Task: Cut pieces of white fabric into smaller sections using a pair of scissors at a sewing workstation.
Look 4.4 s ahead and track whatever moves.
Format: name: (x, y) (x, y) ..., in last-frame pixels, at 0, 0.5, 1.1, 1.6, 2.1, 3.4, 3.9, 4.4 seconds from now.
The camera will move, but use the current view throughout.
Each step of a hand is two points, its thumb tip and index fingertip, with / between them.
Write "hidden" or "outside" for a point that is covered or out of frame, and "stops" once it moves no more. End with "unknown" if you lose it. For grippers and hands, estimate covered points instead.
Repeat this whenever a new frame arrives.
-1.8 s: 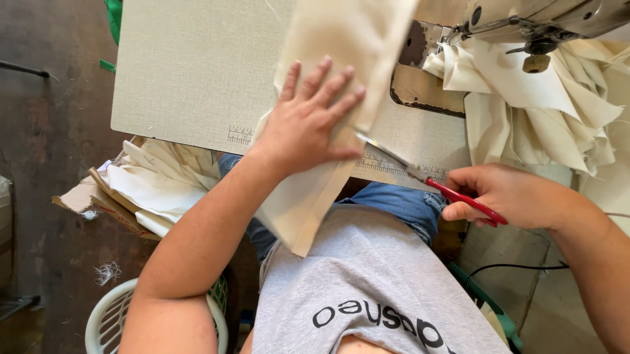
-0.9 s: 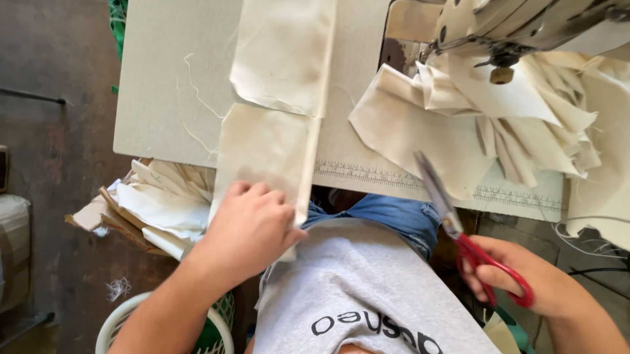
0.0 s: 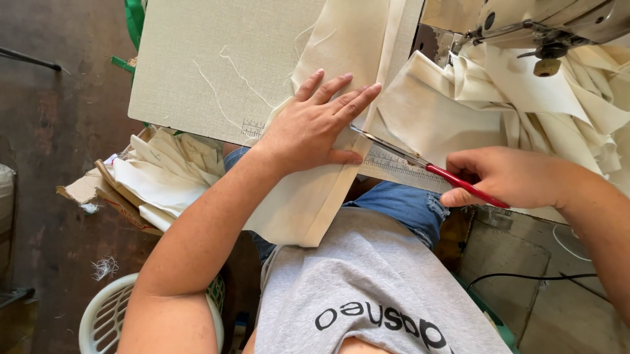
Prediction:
red-handled scissors: (428, 167) (438, 161) (512, 191) (449, 211) (436, 167) (420, 197) (499, 154) (510, 160)
pile of white fabric pieces: (546, 108) (546, 108) (563, 123) (563, 115) (563, 115) (563, 115) (556, 105) (571, 104)
white fabric piece: (303, 189) (315, 174) (460, 121) (440, 121) (440, 121) hidden hidden hidden
white fabric piece: (349, 44) (320, 29) (276, 112) (323, 197) (319, 198) (389, 151) (460, 134) hidden
white fabric piece: hidden hidden (307, 11) (347, 49) (355, 52) (295, 166) (301, 169) (305, 169)
white fabric piece: hidden hidden hidden hidden hidden (299, 18) (300, 26) (305, 36)
left hand: (362, 164)/(378, 87) (368, 132)/(350, 47) (262, 171)/(272, 178) (357, 160)/(365, 104) (359, 167)/(374, 106) (334, 130)/(328, 85) (327, 124)/(336, 82) (334, 136)/(333, 80)
right hand: (437, 200)/(472, 194) (441, 200)/(464, 205) (515, 216)/(511, 235) (459, 244)/(480, 242) (448, 199)/(485, 189) (432, 236)/(445, 236) (512, 178)/(504, 182) (513, 181)/(511, 205)

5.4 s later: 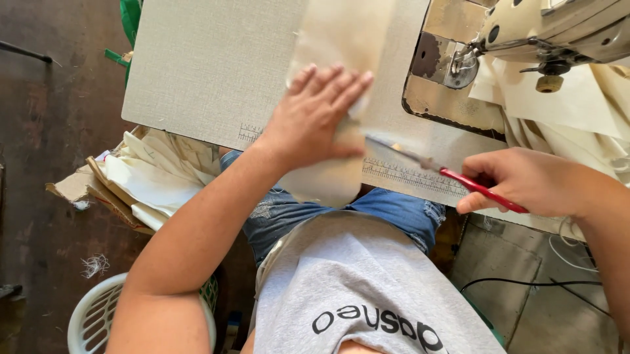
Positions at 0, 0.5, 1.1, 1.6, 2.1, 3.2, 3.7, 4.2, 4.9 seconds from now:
red-handled scissors: (441, 171) (507, 189) (421, 188) (399, 165) (417, 191) (458, 195) (429, 155) (467, 194) (449, 203)
white fabric piece: (323, 175) (448, 88) (429, 101) (429, 101) (429, 101) hidden hidden hidden hidden
white fabric piece: (340, 41) (286, 26) (276, 162) (281, 164) (312, 156) (480, 107) (480, 107) (480, 107) hidden
white fabric piece: hidden hidden (301, 20) (330, 39) (289, 19) (301, 186) (307, 177) (398, 112) (429, 112)
white fabric piece: hidden hidden hidden hidden hidden (356, 36) (330, 23) (271, 15) (309, 190)
left hand: (365, 150)/(367, 72) (300, 91)/(305, 75) (327, 127)/(328, 65) (334, 158)/(347, 72) (361, 119)/(329, 27) (358, 153)/(369, 87) (364, 134)/(356, 57) (279, 85)/(291, 74) (358, 152)/(366, 87)
right hand: (451, 209)/(491, 197) (508, 210)/(501, 222) (427, 220)/(443, 221) (407, 199)/(439, 192) (420, 226)/(432, 224) (466, 227)/(492, 228) (438, 186)/(464, 187) (481, 217)/(469, 223) (463, 238)/(474, 240)

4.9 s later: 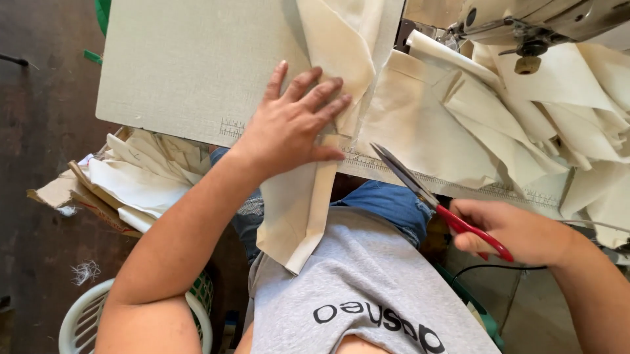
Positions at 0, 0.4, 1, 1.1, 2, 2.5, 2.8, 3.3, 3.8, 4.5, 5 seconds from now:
red-handled scissors: (438, 207) (413, 164) (457, 191) (498, 181) (399, 179) (379, 211) (495, 184) (484, 246) (427, 173) (429, 178) (402, 177)
white fabric piece: (297, 202) (293, 196) (413, 137) (466, 106) (391, 136) (391, 136) hidden hidden hidden hidden hidden
white fabric piece: (345, 49) (345, 37) (291, 17) (269, 41) (270, 195) (320, 156) (477, 113) (451, 123) stops
white fabric piece: hidden hidden hidden hidden (306, 51) (262, 17) (236, 43) (308, 190) (303, 190) (322, 152) (361, 108)
white fabric piece: hidden hidden hidden hidden hidden hidden hidden (326, 39) (326, 44) outside outside
left hand: (347, 160)/(352, 95) (346, 155)/(354, 89) (299, 83)/(297, 80) (275, 130)/(272, 137) (331, 169)/(333, 94) (358, 60)/outside (254, 107)/(258, 99) (350, 141)/(348, 92) (343, 169)/(351, 103) (357, 101)/(324, 25) (315, 53)/(300, 38)
right hand: (452, 242)/(464, 243) (424, 197)/(452, 190) (470, 216)/(473, 231) (499, 211)/(509, 233) (411, 210)/(428, 208) (397, 236)/(408, 241) (504, 195)/(495, 218) (500, 281)/(527, 274) (441, 202)/(472, 193) (421, 226)/(432, 224) (428, 199)/(405, 211)

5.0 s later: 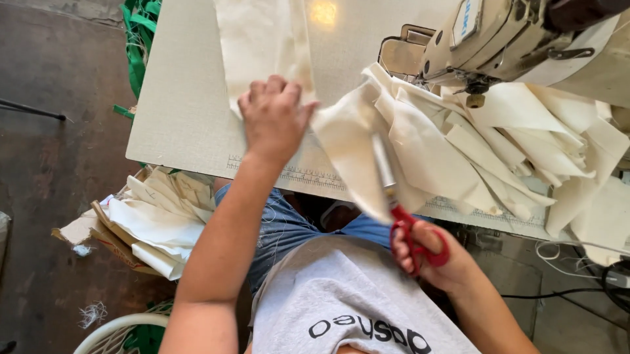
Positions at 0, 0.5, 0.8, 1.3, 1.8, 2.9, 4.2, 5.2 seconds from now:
red-handled scissors: (396, 207) (419, 244) (411, 181) (390, 174) (387, 219) (412, 195) (477, 191) (393, 189)
pile of white fabric pieces: (522, 138) (522, 138) (522, 138) (522, 138) (522, 138) (522, 138) (535, 145) (501, 132)
white fabric piece: (352, 148) (397, 147) (397, 147) (397, 147) (397, 147) hidden hidden hidden
white fabric piece: (264, 47) (266, 183) (285, 178) (285, 182) (339, 167) (393, 161) hidden hidden
white fabric piece: hidden (286, 79) (308, 72) (311, 78) (300, 44) (286, 215) (435, 150) (386, 138)
white fabric piece: hidden hidden hidden hidden hidden (322, 81) (269, 160) (283, 169)
white fabric piece: hidden hidden hidden hidden hidden hidden (283, 59) (325, 86)
left hand: (311, 106)/(299, 94) (283, 225)/(281, 225) (331, 171)/(327, 120) (334, 176)/(332, 122) (367, 91)/(330, 60) (331, 181)/(333, 132) (281, 213)/(278, 219) (336, 198)/(343, 124)
right hand: (421, 226)/(402, 239) (437, 276)/(437, 275) (426, 211)/(448, 210) (406, 201)/(432, 192) (398, 241)/(405, 251) (426, 222)/(450, 220) (495, 209)/(478, 230) (406, 219)/(432, 210)

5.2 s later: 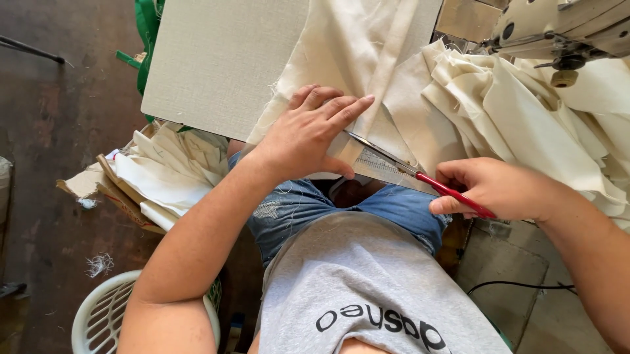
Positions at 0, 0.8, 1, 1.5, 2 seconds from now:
red-handled scissors: (417, 175) (488, 203) (445, 244) (453, 189) (429, 200)
pile of white fabric pieces: (556, 123) (578, 131) (567, 142) (562, 140) (563, 150)
white fabric piece: (295, 143) (455, 107) (409, 144) hidden hidden
white fabric piece: (354, 49) (258, 70) (272, 158) (290, 154) (296, 160)
white fabric piece: hidden outside (335, 47) (330, 29) (330, 29)
left hand: (353, 179)/(371, 98) (258, 135)/(276, 140) (276, 226)/(284, 204) (338, 146)/(337, 102) (343, 150)/(348, 90)
right hand: (428, 210)/(458, 203) (503, 226)/(483, 244) (464, 276)/(457, 277) (455, 213)/(453, 228) (439, 232)/(451, 231)

